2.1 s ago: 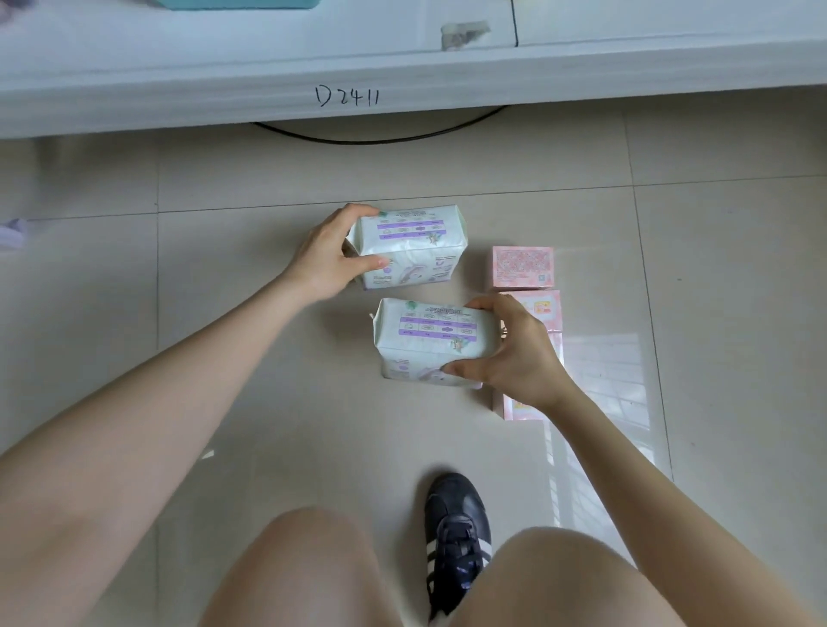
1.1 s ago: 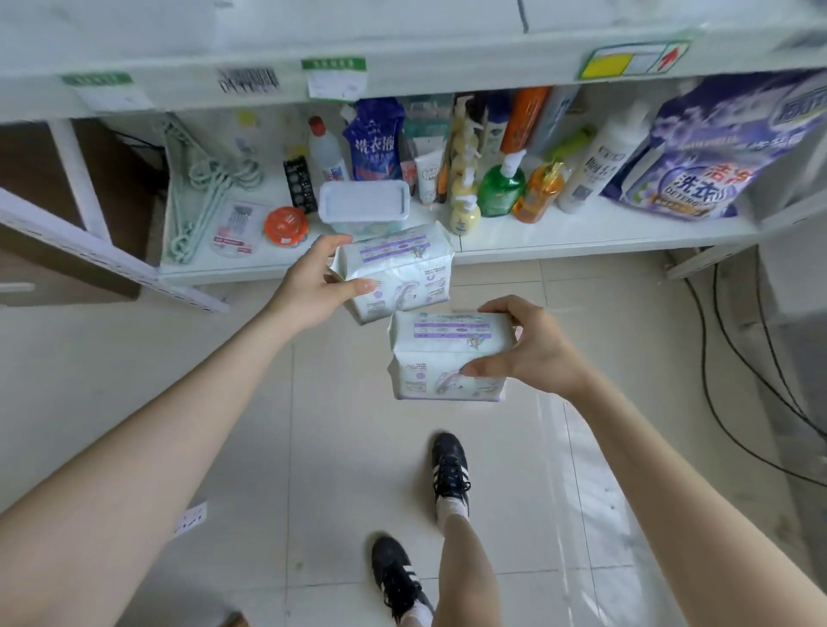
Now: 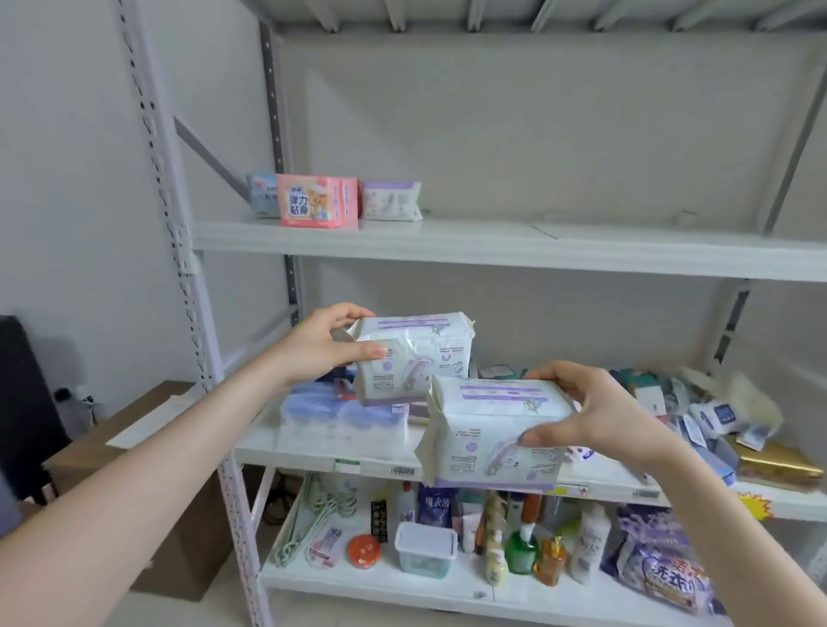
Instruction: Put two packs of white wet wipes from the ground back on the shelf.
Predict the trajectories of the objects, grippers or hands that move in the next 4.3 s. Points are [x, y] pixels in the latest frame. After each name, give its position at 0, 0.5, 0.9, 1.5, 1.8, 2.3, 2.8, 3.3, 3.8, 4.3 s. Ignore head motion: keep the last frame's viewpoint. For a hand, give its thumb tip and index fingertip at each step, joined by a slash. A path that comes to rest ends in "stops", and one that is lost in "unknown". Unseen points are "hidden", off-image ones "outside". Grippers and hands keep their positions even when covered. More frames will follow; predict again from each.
white and purple wipes pack: [413, 354] [398, 243] [400, 171] [390, 171] [384, 184] [379, 201] [374, 198] [380, 179] stops
white and purple wipes pack: [498, 433] [469, 307] [454, 207] [421, 183] [418, 184] [409, 193] [393, 195] [371, 193] [368, 197] [369, 200]
left hand: [382, 352]/[378, 324] [369, 230]/[363, 207] [376, 157]/[369, 145] [381, 156]/[378, 147] [380, 169]/[379, 161] [368, 182]/[371, 180] [368, 183]/[376, 182] [367, 175]/[372, 186] [357, 182]/[372, 186] [360, 187]/[368, 182]
right hand: [524, 448]/[521, 390] [505, 324]/[500, 278] [487, 222]/[485, 191] [450, 191]/[455, 172] [445, 190]/[448, 174] [436, 196]/[436, 184] [415, 199]/[423, 181] [391, 197]/[404, 180] [383, 195]/[409, 179] [384, 194]/[416, 178]

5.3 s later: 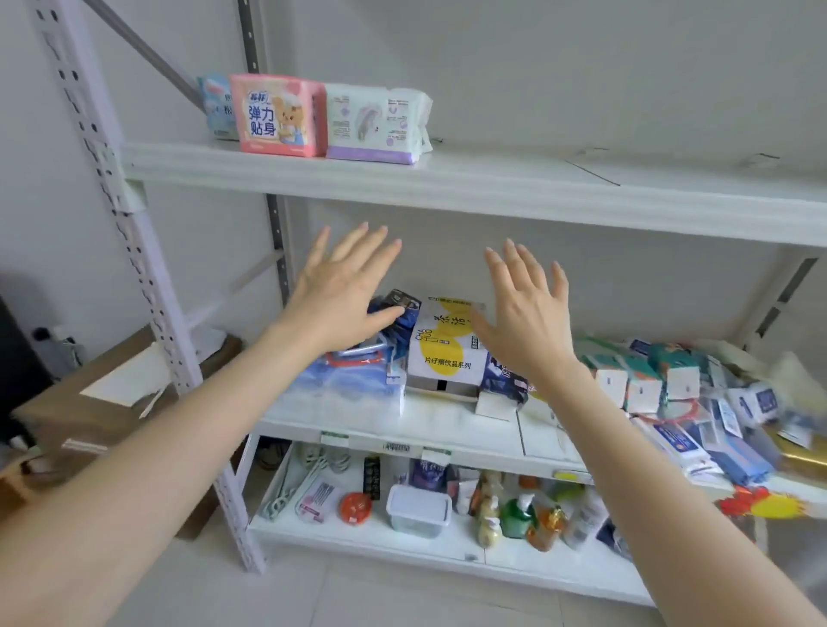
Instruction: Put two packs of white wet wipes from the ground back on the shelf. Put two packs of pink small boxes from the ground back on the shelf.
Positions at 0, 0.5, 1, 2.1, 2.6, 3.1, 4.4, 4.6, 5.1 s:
left hand: [403, 306]/[396, 237] [448, 568]/[442, 492] outside outside outside outside outside outside outside
right hand: [469, 307]/[492, 248] [531, 559]/[553, 494] outside outside outside outside outside outside outside

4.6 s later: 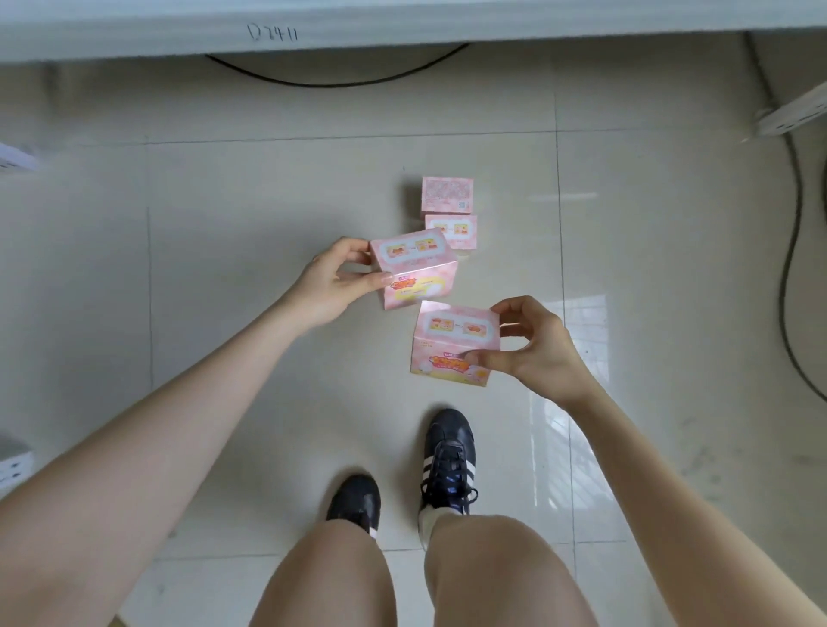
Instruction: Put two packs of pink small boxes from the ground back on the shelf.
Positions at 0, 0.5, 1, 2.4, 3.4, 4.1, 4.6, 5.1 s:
small pink box: [455, 343] [725, 271] hidden hidden hidden hidden hidden hidden
left hand: [387, 275]/[376, 253] outside unknown
right hand: [466, 358]/[492, 318] outside/[822, 126] unknown

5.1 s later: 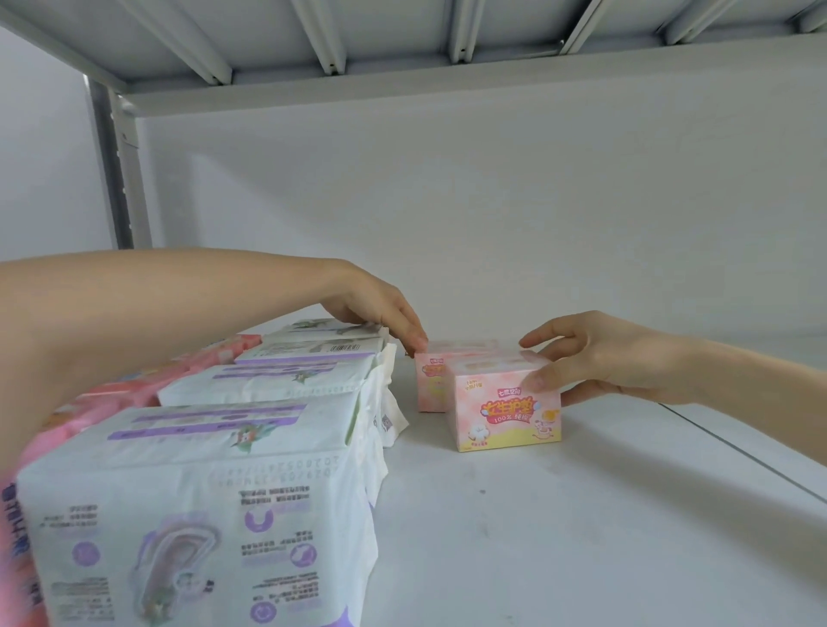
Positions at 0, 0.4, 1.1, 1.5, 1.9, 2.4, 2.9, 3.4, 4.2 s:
small pink box: [446, 372] [443, 356] [438, 351] [437, 350] [435, 356] hidden hidden hidden hidden
small pink box: [505, 402] [474, 399] [443, 400] [443, 399] [443, 403] [443, 403] [443, 403] [443, 403] hidden
left hand: [422, 349]/[423, 353] [428, 350]/[419, 358] [410, 353]/[405, 360] [418, 345]/[412, 349] [416, 253]/[408, 227] [347, 437]/[327, 249] unknown
right hand: [537, 393]/[517, 351] [499, 399]/[489, 354] [461, 401]/[472, 356] [455, 393]/[477, 343] [481, 332]/[514, 268] [680, 564]/[733, 356] unknown

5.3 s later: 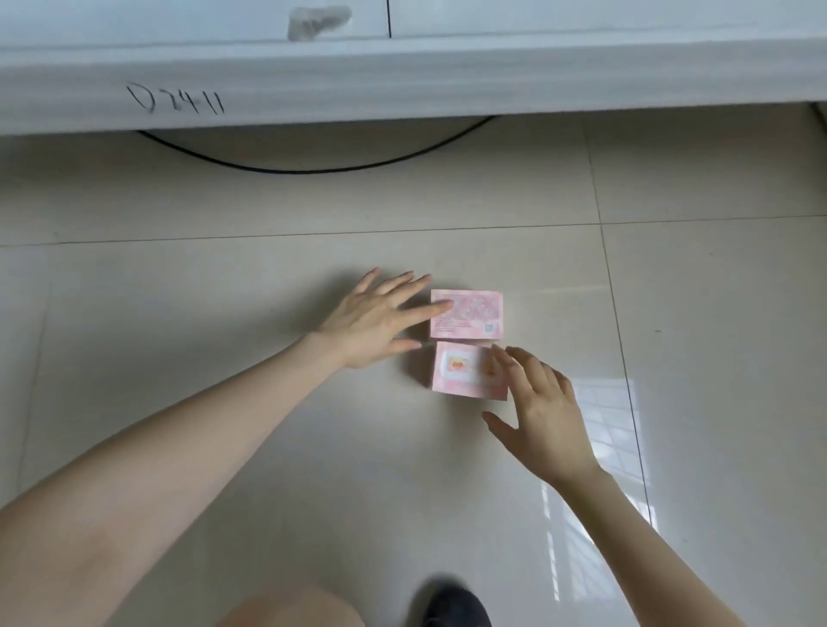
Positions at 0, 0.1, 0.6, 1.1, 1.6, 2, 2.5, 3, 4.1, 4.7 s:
small pink box: [467, 314] [470, 313] [476, 316] [447, 343] hidden hidden hidden hidden hidden hidden
small pink box: [470, 370] [467, 371] [473, 389] [488, 427] [603, 555] hidden hidden hidden hidden hidden
left hand: [421, 338]/[446, 298] [428, 336]/[449, 293] [439, 327]/[450, 289] [406, 354]/[421, 306] [341, 413]/[351, 284] unknown
right hand: [488, 420]/[497, 353] [488, 419]/[498, 356] [490, 420]/[497, 370] [510, 465]/[516, 406] outside/[650, 469] unknown

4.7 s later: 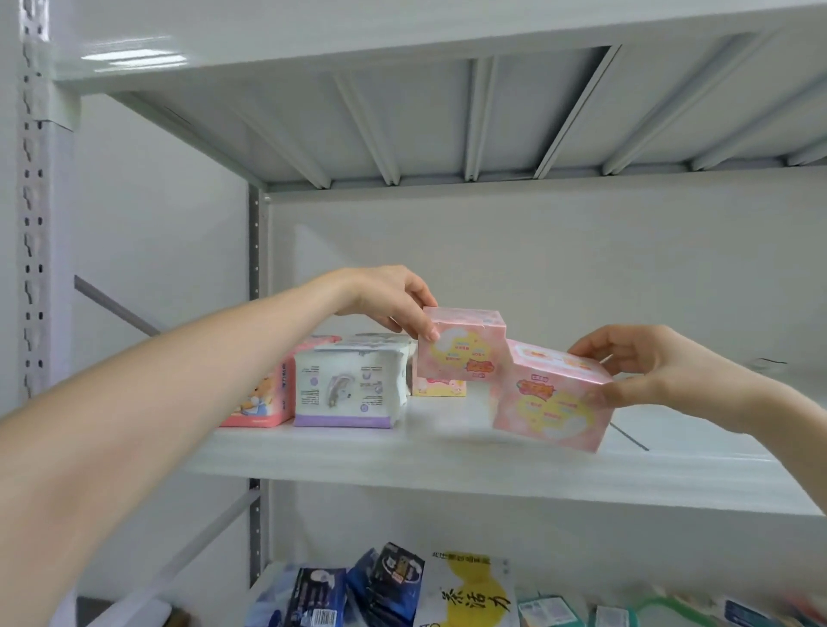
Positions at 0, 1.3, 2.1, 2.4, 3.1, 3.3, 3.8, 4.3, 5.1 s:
small pink box: [461, 344] [434, 381] [438, 362] [436, 359] [436, 360] [436, 360] hidden hidden hidden
small pink box: [553, 396] [477, 392] [439, 390] stops
left hand: [433, 339]/[436, 315] [418, 370]/[427, 359] [423, 370]/[424, 364] [418, 373]/[424, 362] [425, 360]/[431, 344] [426, 333]/[428, 313] [386, 363]/[386, 315] [264, 492]/[270, 419] [70, 468]/[89, 404]
right hand: [590, 407]/[568, 363] [497, 395]/[489, 363] [465, 386]/[461, 365] [462, 387]/[460, 367] [457, 374]/[465, 351] [456, 365]/[469, 333] [456, 394]/[476, 337] [374, 496]/[402, 418] [226, 454]/[271, 386]

